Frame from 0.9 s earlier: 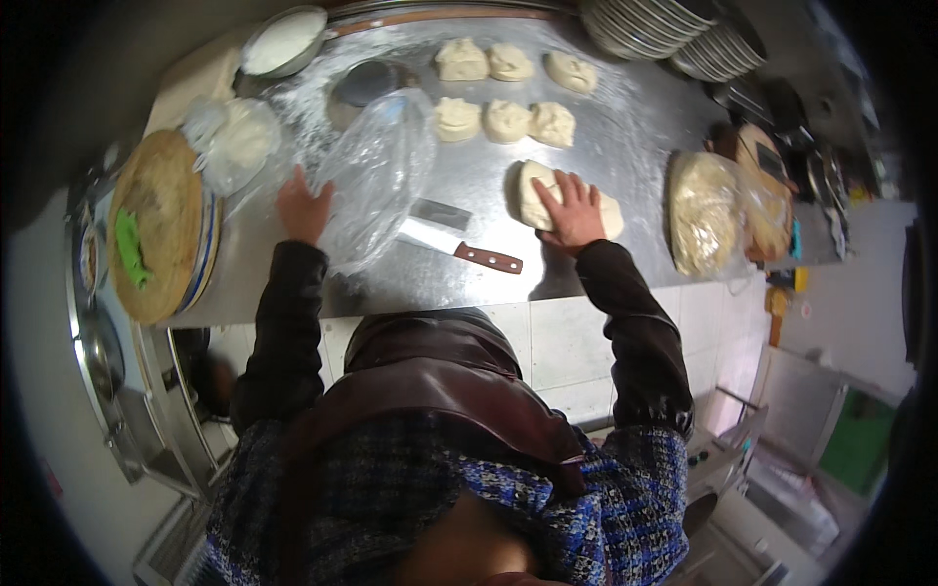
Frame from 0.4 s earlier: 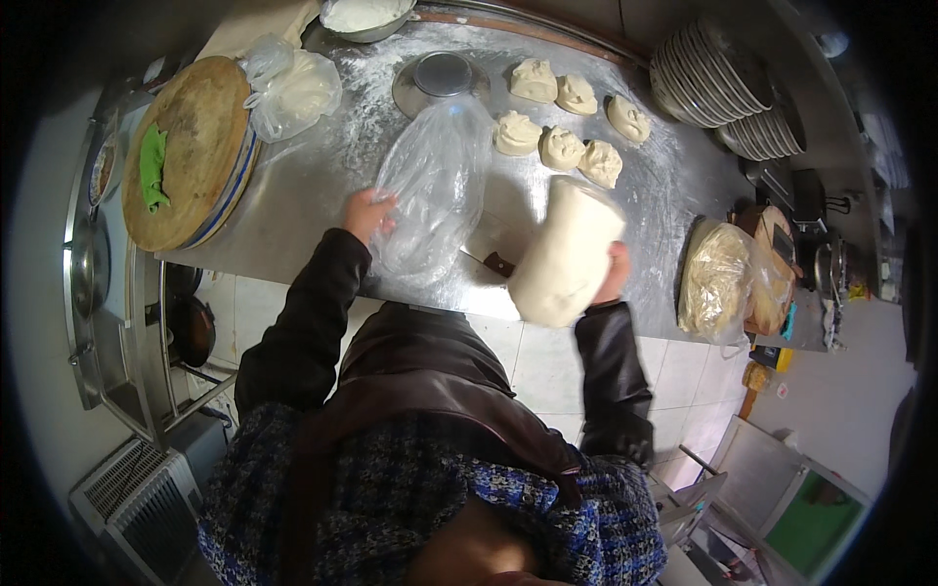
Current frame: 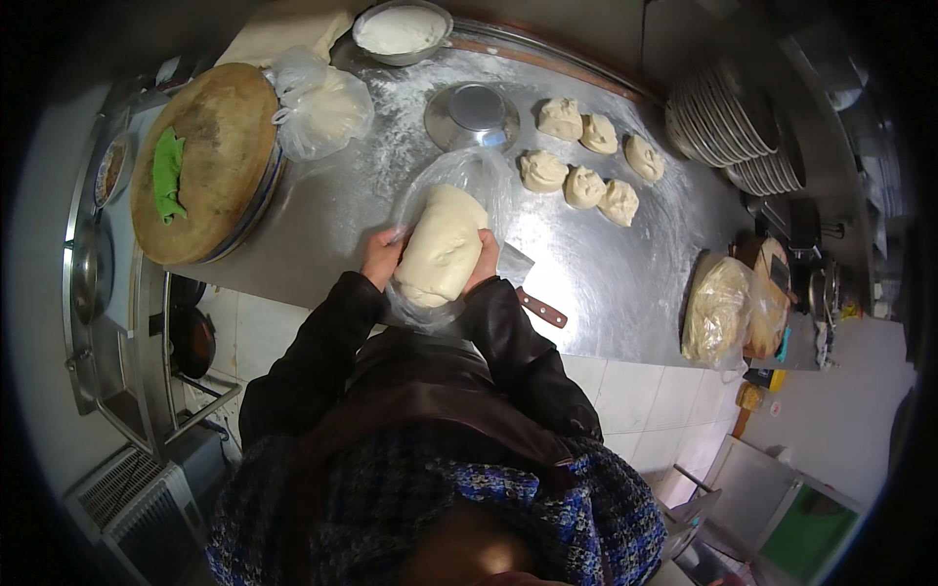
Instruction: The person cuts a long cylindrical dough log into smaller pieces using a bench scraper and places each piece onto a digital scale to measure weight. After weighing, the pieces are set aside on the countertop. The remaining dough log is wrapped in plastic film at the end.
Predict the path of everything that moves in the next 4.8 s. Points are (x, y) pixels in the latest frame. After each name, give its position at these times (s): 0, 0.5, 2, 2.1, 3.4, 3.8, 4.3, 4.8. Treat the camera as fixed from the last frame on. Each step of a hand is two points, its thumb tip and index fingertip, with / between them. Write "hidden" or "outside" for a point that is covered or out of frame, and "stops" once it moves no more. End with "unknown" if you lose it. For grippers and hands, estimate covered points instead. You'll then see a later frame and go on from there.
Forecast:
large dough log: (440, 245) (446, 219) (403, 223) (403, 224) (405, 219) (403, 227) (405, 223) (426, 243)
clear plastic bag: (451, 220) (447, 218) (408, 226) (409, 226) (387, 222) (369, 225) (409, 221) (433, 240)
left hand: (411, 234)/(416, 228) (389, 215)/(393, 203) (317, 218)/(331, 209) (315, 221)/(329, 213) (312, 200)/(329, 188) (304, 198)/(319, 183) (507, 217)/(507, 212) (394, 243)/(416, 217)
right hand: (478, 229)/(444, 219) (481, 213)/(462, 198) (509, 204)/(512, 193) (522, 208)/(523, 198) (330, 244)/(332, 242) (368, 243)/(357, 228) (521, 223)/(494, 210) (506, 215)/(499, 224)

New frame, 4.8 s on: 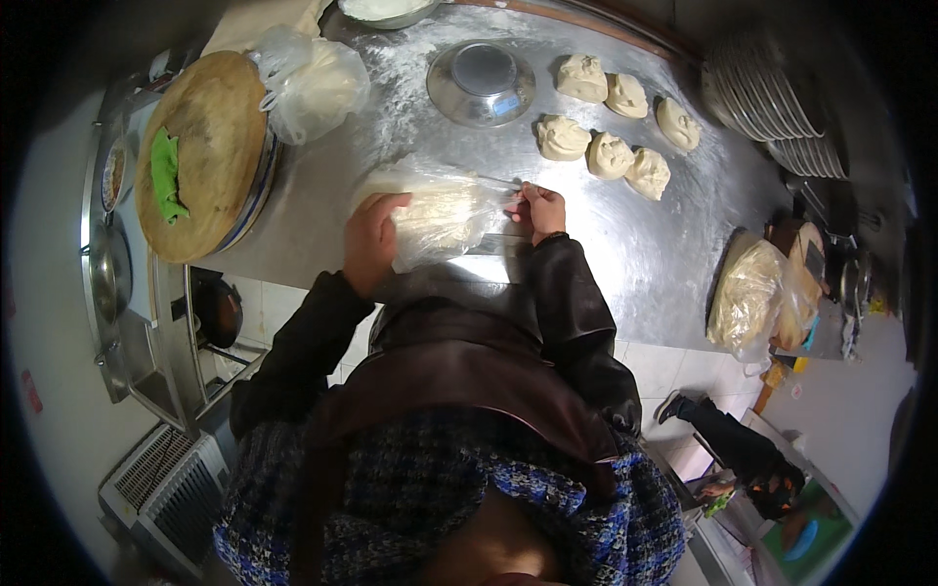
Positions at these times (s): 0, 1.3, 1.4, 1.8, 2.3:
large dough log: (435, 218) (441, 206) (441, 216) (421, 202) (422, 199)
clear plastic bag: (443, 215) (432, 199) (423, 209) (399, 192) (393, 197)
left hand: (399, 225)/(420, 197) (428, 247)/(414, 176) (427, 216)/(407, 158) (321, 179)/(344, 150) (278, 185)/(323, 151)
right hand: (524, 182)/(517, 192) (460, 157)/(452, 146) (401, 155)/(387, 147) (419, 233)/(407, 196) (438, 225)/(430, 204)

